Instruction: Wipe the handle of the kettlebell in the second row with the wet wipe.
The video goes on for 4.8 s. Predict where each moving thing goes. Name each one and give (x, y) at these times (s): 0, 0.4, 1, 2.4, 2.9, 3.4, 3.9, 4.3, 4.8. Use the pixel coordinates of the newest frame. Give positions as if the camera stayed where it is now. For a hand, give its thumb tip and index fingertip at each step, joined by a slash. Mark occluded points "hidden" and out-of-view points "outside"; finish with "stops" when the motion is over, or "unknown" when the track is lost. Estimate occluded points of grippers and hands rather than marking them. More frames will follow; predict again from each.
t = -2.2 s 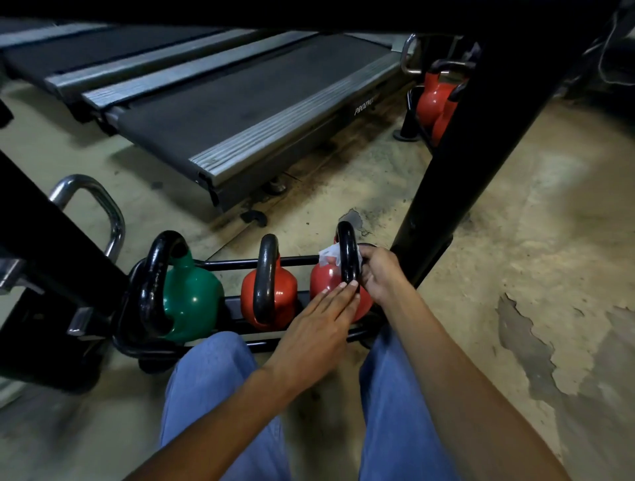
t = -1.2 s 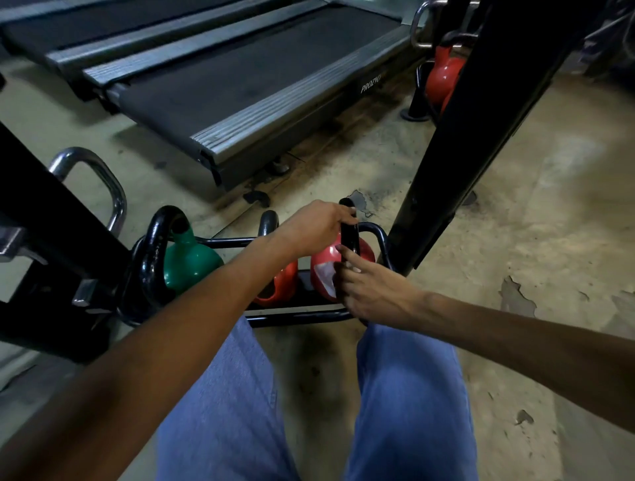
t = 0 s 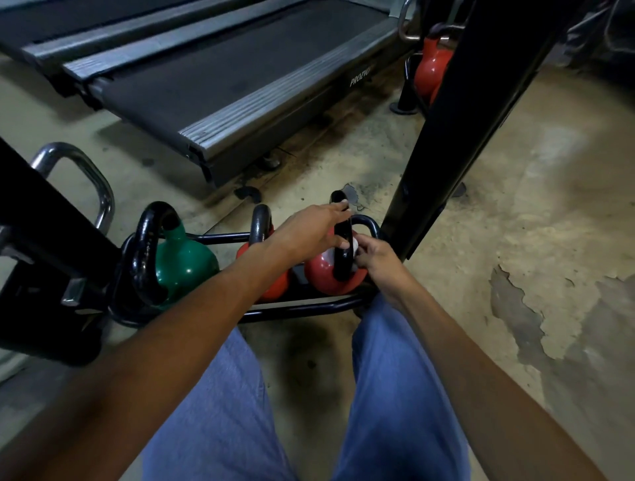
white wet wipe: (354, 247) (356, 254) (352, 225) (327, 253) (356, 256) (330, 228) (344, 207) hidden hidden
left hand: (346, 242)/(352, 206) (345, 242)/(352, 205) (327, 213)/(347, 207) (323, 210)/(344, 207) (342, 251)/(346, 205) (345, 278)/(356, 243) stops
right hand: (355, 263)/(339, 244) (355, 269)/(352, 242) (352, 244)/(354, 224) (347, 278)/(339, 260) (357, 247)/(340, 244) (348, 230)/(334, 229) (350, 201)/(340, 194) (320, 206)/(325, 210) (327, 192)/(328, 195)

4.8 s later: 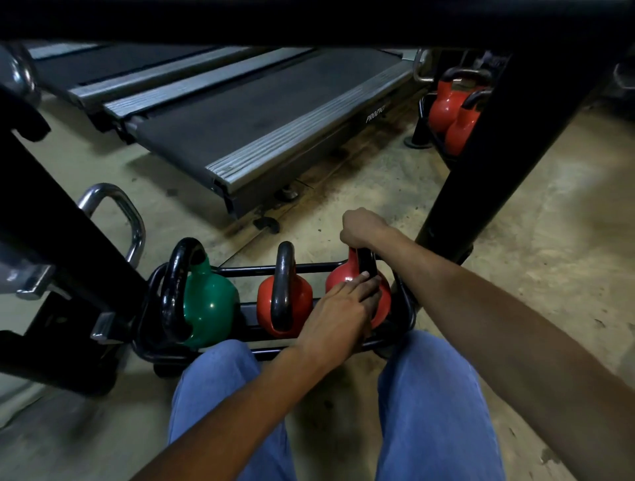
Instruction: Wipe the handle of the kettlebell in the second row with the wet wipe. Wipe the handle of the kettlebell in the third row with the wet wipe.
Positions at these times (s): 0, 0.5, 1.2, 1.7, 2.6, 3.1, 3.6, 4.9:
white wet wipe: hidden hidden (356, 259) (351, 235) (359, 272) (354, 267) (368, 327) hidden
left hand: (370, 322)/(383, 285) (371, 315)/(383, 282) (371, 317)/(385, 283) (364, 346)/(375, 312) (363, 348)/(377, 313) (341, 265)/(361, 245) (354, 281)/(368, 270) unknown
right hand: (350, 231)/(351, 234) (351, 243)/(352, 247) (371, 248)/(345, 254) (358, 247)/(350, 251) (379, 253)/(362, 263) (366, 285)/(355, 261) (378, 328)/(364, 324) unknown

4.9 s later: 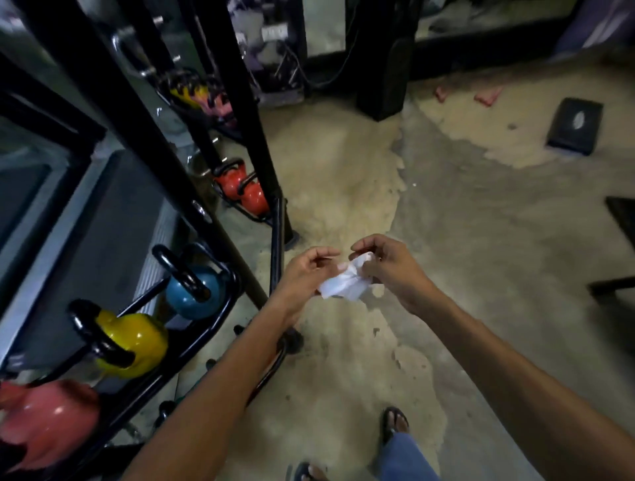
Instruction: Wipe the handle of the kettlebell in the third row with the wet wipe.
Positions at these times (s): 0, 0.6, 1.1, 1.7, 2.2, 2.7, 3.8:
white wet wipe: (347, 281) (433, 137) (403, 84) (339, 50) (265, 44) (214, 61) hidden
left hand: (342, 266)/(341, 260) (422, 120)/(424, 132) (398, 78)/(396, 80) (330, 50)/(328, 52) (266, 62)/(257, 56) (244, 79)/(223, 71) (235, 87)/(224, 86)
right hand: (361, 269)/(353, 255) (436, 141)/(435, 131) (404, 80)/(407, 86) (338, 46)/(340, 51) (266, 43)/(263, 43) (215, 56)/(214, 64) (210, 96)/(210, 99)

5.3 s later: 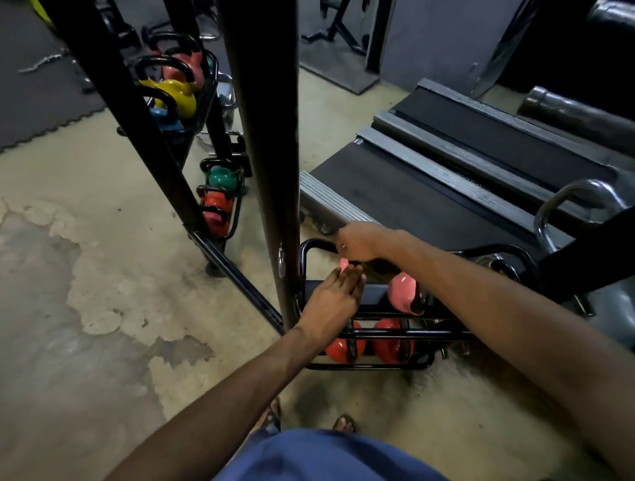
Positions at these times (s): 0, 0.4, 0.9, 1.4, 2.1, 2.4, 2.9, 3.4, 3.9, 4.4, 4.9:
white wet wipe: hidden (344, 260) (338, 251) (345, 252) (360, 268) (343, 254) (351, 266) (358, 288) (341, 289) (355, 305) (352, 291)
left hand: (344, 304)/(358, 278) (343, 296)/(358, 271) (340, 320)/(355, 289) (350, 335)/(361, 297) (342, 331)/(354, 297) (337, 340)/(351, 307) (338, 350)/(353, 312) (335, 279)/(353, 255) (351, 269)/(351, 265) (352, 279)/(350, 262) (354, 284)/(359, 255)
right hand: (344, 250)/(351, 256) (357, 265)/(345, 261) (345, 253)/(335, 250) (352, 254)/(343, 251) (359, 265)/(351, 264) (350, 262)/(342, 252) (359, 275)/(351, 267) (361, 282)/(356, 281) (349, 310)/(337, 294) (358, 307)/(357, 307) (358, 294)/(349, 287)

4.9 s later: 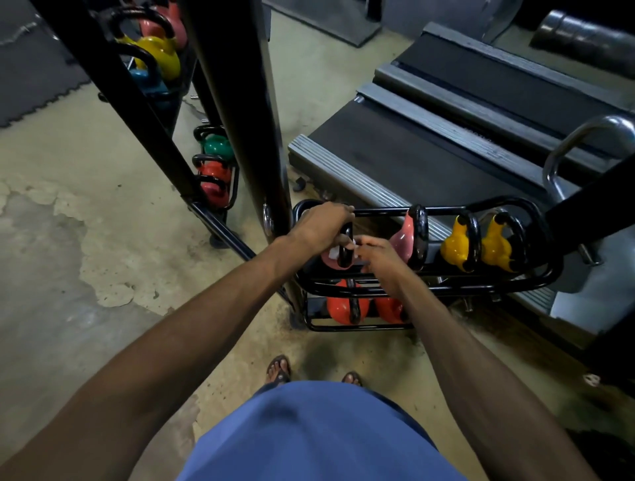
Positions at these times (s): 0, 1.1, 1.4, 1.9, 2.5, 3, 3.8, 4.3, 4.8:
white wet wipe: (347, 249) (350, 224) (328, 249) (332, 227) (356, 224) (346, 202) (353, 213) (376, 242) (413, 204)
left hand: (349, 242)/(353, 212) (339, 279)/(348, 259) (343, 289)/(353, 266) (340, 284)/(354, 252) (343, 278)/(355, 244) (339, 280)/(355, 245) (344, 280)/(354, 242) (358, 278)/(365, 241) (422, 260)/(432, 218)
right hand: (354, 252)/(344, 245) (353, 231)/(348, 226) (335, 245)/(335, 245) (335, 221)/(340, 222) (359, 234)/(347, 231) (348, 199)/(344, 209) (354, 206)/(350, 214) (382, 234)/(375, 242) (427, 202)/(419, 206)

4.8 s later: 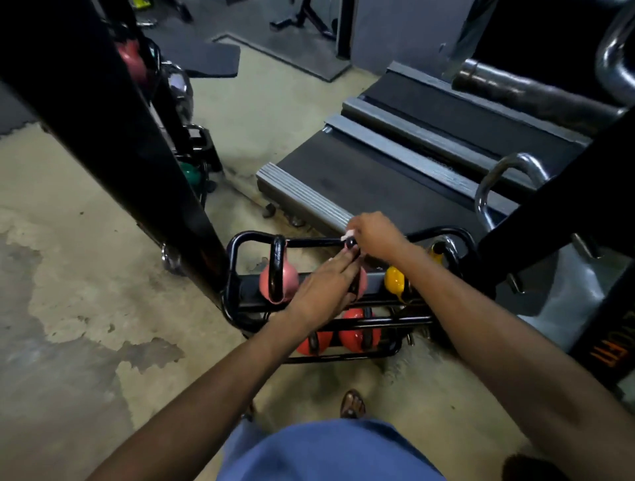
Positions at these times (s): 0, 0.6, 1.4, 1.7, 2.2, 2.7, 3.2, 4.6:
white wet wipe: (348, 236) (357, 235) (353, 233) (342, 252) (362, 255) (360, 257) (347, 260) (348, 276)
left hand: (353, 294)/(361, 251) (356, 285)/(370, 250) (352, 285)/(365, 252) (350, 290)/(364, 255) (348, 298)/(357, 270) (354, 297)/(358, 268) (330, 244)/(353, 238) (350, 254)/(354, 244)
right hand: (360, 234)/(354, 238) (360, 239)/(354, 241) (354, 232)/(350, 238) (346, 245)/(344, 253) (364, 254)/(358, 252) (361, 254)/(352, 252) (356, 272)/(346, 257) (353, 287)/(350, 273)

